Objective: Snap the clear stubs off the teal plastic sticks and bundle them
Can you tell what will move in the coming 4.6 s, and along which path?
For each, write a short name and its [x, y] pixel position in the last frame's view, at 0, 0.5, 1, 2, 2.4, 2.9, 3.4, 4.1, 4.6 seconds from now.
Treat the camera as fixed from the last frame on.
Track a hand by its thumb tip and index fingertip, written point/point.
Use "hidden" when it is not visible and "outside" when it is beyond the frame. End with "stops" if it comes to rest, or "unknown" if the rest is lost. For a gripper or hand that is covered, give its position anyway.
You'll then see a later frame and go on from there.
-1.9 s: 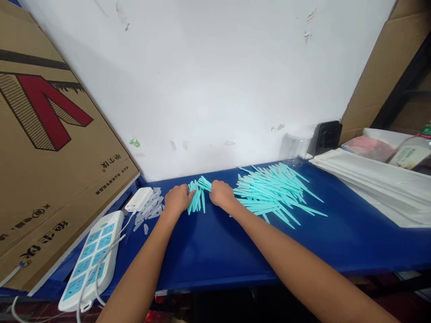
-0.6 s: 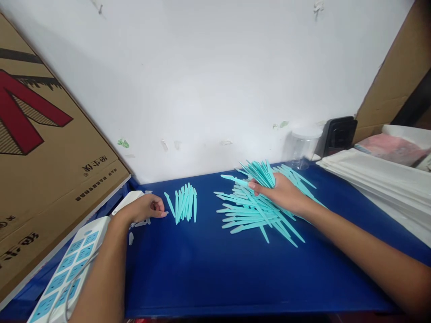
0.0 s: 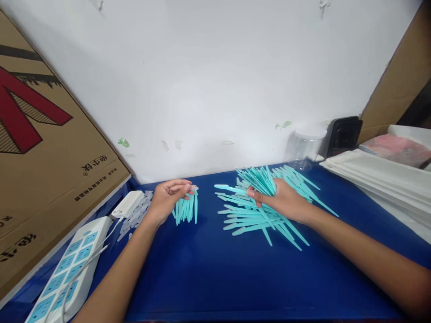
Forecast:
bunch of teal plastic sticks: [262, 182] [258, 188] [265, 179] [270, 170] [265, 175] [253, 192] stops
clear plastic cap: [194, 188] [213, 197] hidden hidden hidden hidden hidden hidden hidden
clear plastic cap: hidden hidden hidden hidden [195, 190] [213, 195] [215, 194] [219, 202] [220, 203]
teal plastic stick: [232, 189] [230, 198] hidden hidden hidden hidden hidden hidden hidden
left hand: [191, 187]/[191, 185] [209, 198]/[208, 196] [187, 192]/[186, 190] [161, 202]/[154, 203] [194, 189]/[197, 185] [210, 199]/[210, 194] [210, 199]/[211, 194] [216, 207]/[217, 202] [218, 205]/[218, 200]
right hand: [250, 192]/[253, 197] [246, 201]/[252, 207] [255, 188]/[270, 196] [261, 179]/[272, 192] [258, 185]/[266, 196] [248, 207]/[256, 214] [247, 208]/[258, 215] [247, 214]/[255, 216] [244, 207]/[244, 201]

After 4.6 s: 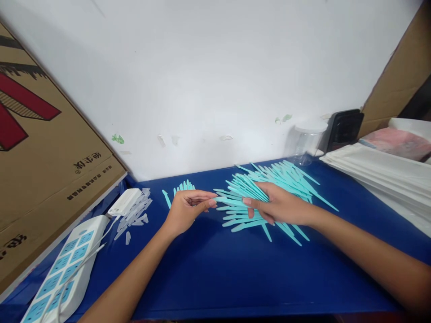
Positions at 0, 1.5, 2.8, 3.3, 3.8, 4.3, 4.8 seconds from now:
bunch of teal plastic sticks: [250, 189] [267, 170] [256, 188] [251, 195] [262, 175] [273, 163] [262, 177]
clear plastic cap: hidden [143, 214] [218, 199] [226, 206] hidden hidden hidden
clear plastic cap: hidden hidden hidden hidden hidden [152, 215] [192, 184]
left hand: [217, 201]/[217, 196] [154, 216]/[147, 212] [216, 202]/[217, 199] [225, 210]/[224, 206] [190, 188]/[192, 186] [155, 223]/[150, 219] [191, 188]/[192, 186]
right hand: [244, 204]/[243, 197] [262, 178]/[255, 178] [247, 203]/[248, 204] [242, 210]/[247, 212] [257, 183]/[257, 189] [264, 172]/[272, 182] [255, 194]/[263, 192]

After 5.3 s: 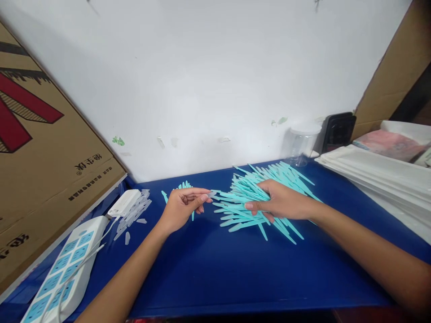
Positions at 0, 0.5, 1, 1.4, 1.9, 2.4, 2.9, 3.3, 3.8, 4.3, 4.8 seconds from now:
bunch of teal plastic sticks: [253, 190] [247, 201] [253, 193] [253, 193] [248, 201] [267, 184] [264, 172] [262, 174] [255, 183] [249, 190] [246, 199]
clear plastic cap: [213, 193] [222, 208] [216, 198] [215, 198] [225, 210] [218, 198] hidden hidden hidden hidden hidden
clear plastic cap: hidden hidden hidden hidden hidden hidden hidden [143, 221] [180, 194] [216, 198] [224, 210]
left hand: [209, 197]/[211, 194] [218, 208]/[220, 206] [212, 199]/[214, 197] [212, 199]/[214, 199] [223, 210]/[223, 212] [214, 198]/[215, 198] [173, 196]/[172, 195] [145, 226]/[141, 221] [183, 197]/[182, 199] [213, 203]/[211, 197] [217, 211]/[218, 214]
right hand: [246, 211]/[263, 208] [243, 222]/[255, 220] [246, 214]/[262, 212] [246, 214]/[259, 213] [243, 224]/[254, 222] [265, 200]/[279, 197] [260, 178]/[263, 183] [254, 184]/[259, 181] [248, 199]/[251, 181] [240, 205]/[245, 190] [240, 215]/[243, 215]

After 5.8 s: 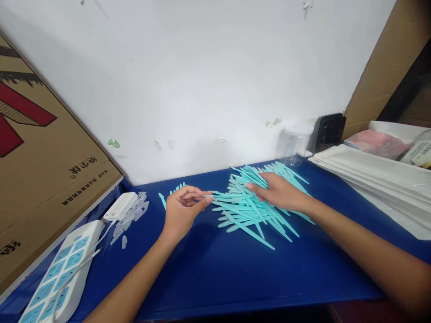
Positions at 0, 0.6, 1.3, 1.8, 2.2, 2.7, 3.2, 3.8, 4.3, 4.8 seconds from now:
bunch of teal plastic sticks: [254, 178] [253, 178] [253, 178] [251, 183] [248, 186] [243, 196] [256, 177] [257, 174] [254, 177] [253, 179]
clear plastic cap: hidden hidden [147, 210] [204, 191] [212, 193] [230, 209] hidden hidden hidden hidden
left hand: [213, 200]/[204, 198] [155, 204]/[151, 203] [153, 213]/[144, 213] [201, 194]/[203, 192] [203, 201]/[210, 197] [216, 218]/[231, 216] [193, 190]/[194, 186] [147, 205]/[140, 206] [153, 207]/[147, 210] [159, 204]/[149, 205]
right hand: [245, 185]/[261, 193] [247, 188]/[252, 187] [246, 191]/[248, 181] [244, 199]/[249, 193] [240, 202]/[249, 195] [236, 210]/[238, 195] [249, 182]/[260, 190] [253, 179]/[264, 183] [249, 184]/[259, 195] [247, 187]/[258, 197]

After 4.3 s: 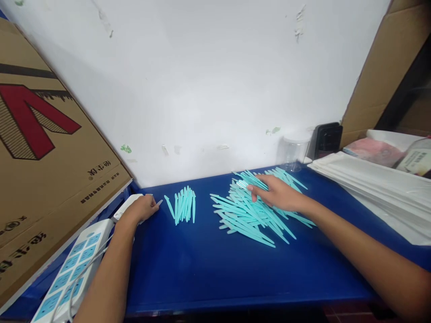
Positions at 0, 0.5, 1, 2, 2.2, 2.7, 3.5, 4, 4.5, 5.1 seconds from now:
bunch of teal plastic sticks: [253, 180] [252, 183] [251, 183] [246, 196] [246, 195] [243, 200] [260, 171] [260, 172] [256, 177] [252, 179]
clear plastic cap: [159, 203] [161, 203] [166, 188] [213, 202] [217, 202] [222, 207] [222, 202] hidden hidden hidden
teal plastic stick: hidden hidden hidden hidden [231, 205] [234, 209] [242, 202] hidden hidden hidden
left hand: [159, 208]/[154, 210] [164, 205]/[156, 206] [171, 191]/[169, 188] [213, 202]/[212, 200] [214, 204]/[214, 201] [212, 216]/[223, 211] [212, 212]/[224, 207] [175, 195]/[174, 194] [157, 207]/[149, 209] [162, 200]/[159, 204]
right hand: [247, 187]/[257, 197] [246, 190]/[256, 199] [245, 191]/[255, 200] [237, 206]/[241, 210] [236, 206]/[245, 215] [237, 213]/[248, 225] [252, 176]/[257, 183] [258, 176]/[264, 181] [256, 182]/[259, 184] [248, 188]/[251, 191]

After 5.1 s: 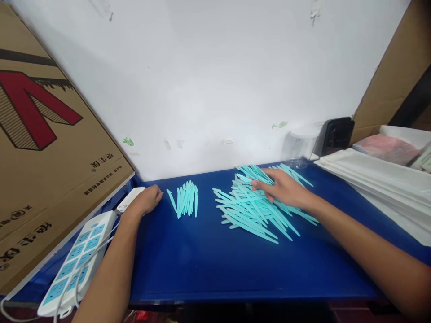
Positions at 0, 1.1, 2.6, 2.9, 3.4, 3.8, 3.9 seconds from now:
bunch of teal plastic sticks: [257, 175] [250, 191] [263, 166] [257, 172] [251, 181] [248, 189] [248, 189]
clear plastic cap: [162, 193] [218, 200] hidden hidden hidden hidden hidden
clear plastic cap: hidden hidden hidden [161, 193] [210, 190] [220, 198] [220, 198]
left hand: [164, 194]/[161, 198] [217, 200]/[218, 200] unknown
right hand: [252, 183]/[255, 187] [242, 203]/[254, 208] [260, 171]/[263, 179] [254, 178]/[259, 190] [248, 190]/[249, 197] [243, 197]/[250, 199] [243, 198]/[250, 199]

